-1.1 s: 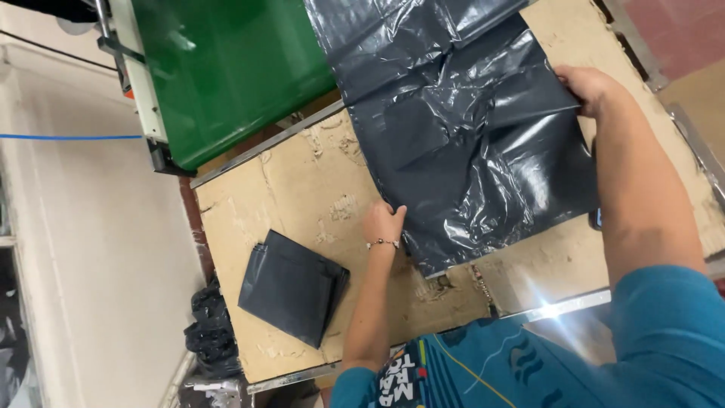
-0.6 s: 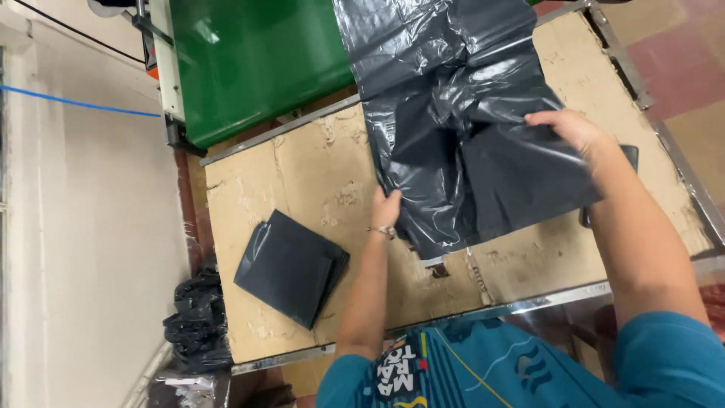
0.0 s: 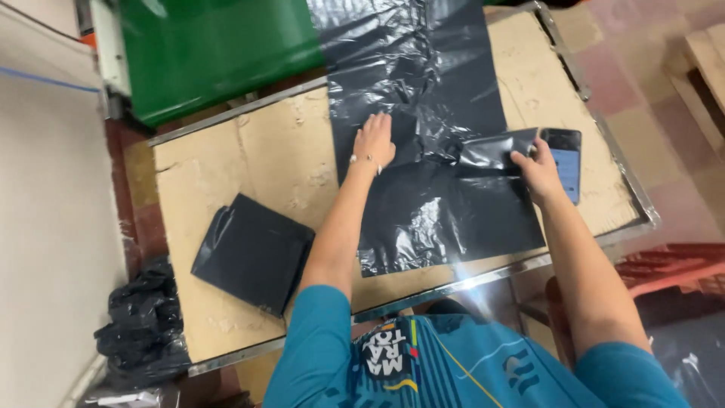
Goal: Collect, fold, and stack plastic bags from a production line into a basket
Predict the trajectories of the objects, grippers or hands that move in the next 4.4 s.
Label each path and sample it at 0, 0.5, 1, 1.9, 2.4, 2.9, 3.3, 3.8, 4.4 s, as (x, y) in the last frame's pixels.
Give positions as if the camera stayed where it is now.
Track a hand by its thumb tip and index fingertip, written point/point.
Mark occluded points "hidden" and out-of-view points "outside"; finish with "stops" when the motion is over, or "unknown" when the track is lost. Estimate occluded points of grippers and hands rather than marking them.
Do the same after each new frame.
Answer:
black plastic bag: (421, 119) (418, 122) (424, 130) (426, 213) (419, 145) (410, 141) (414, 131) (428, 176) (424, 184)
left hand: (386, 143)/(385, 116) (369, 162)/(372, 159) (359, 224)/(364, 225) (376, 301)/(383, 289) (312, 116)/(313, 106) (342, 113)/(323, 105) (436, 156)/(429, 135) (315, 139)/(361, 138) (340, 224)/(349, 208)
right hand: (509, 153)/(524, 139) (521, 175)/(516, 172) (495, 179)/(493, 154) (634, 228)/(616, 215) (498, 86)/(513, 91) (452, 88)/(481, 70) (453, 89)/(483, 73) (499, 143)/(509, 143) (503, 200)/(489, 181)

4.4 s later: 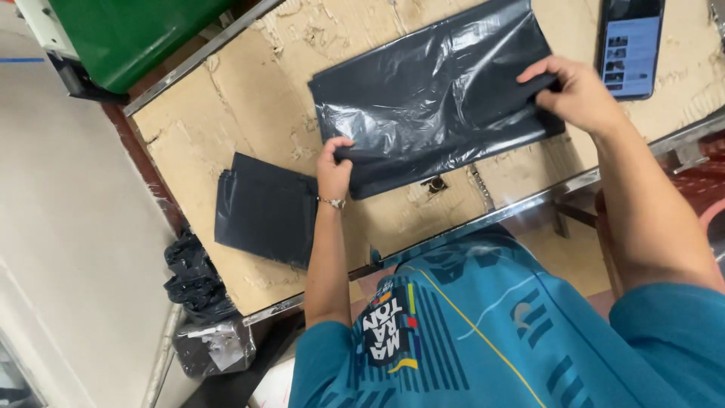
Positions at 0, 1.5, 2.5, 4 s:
black plastic bag: (436, 100) (512, 116) (450, 196) (283, 191)
left hand: (345, 165)/(351, 145) (443, 89)/(428, 99) (214, 212)/(211, 212) (245, 172)/(216, 163)
right hand: (541, 103)/(522, 80) (538, 157)/(529, 163) (475, 204)/(484, 197) (279, 261)/(268, 227)

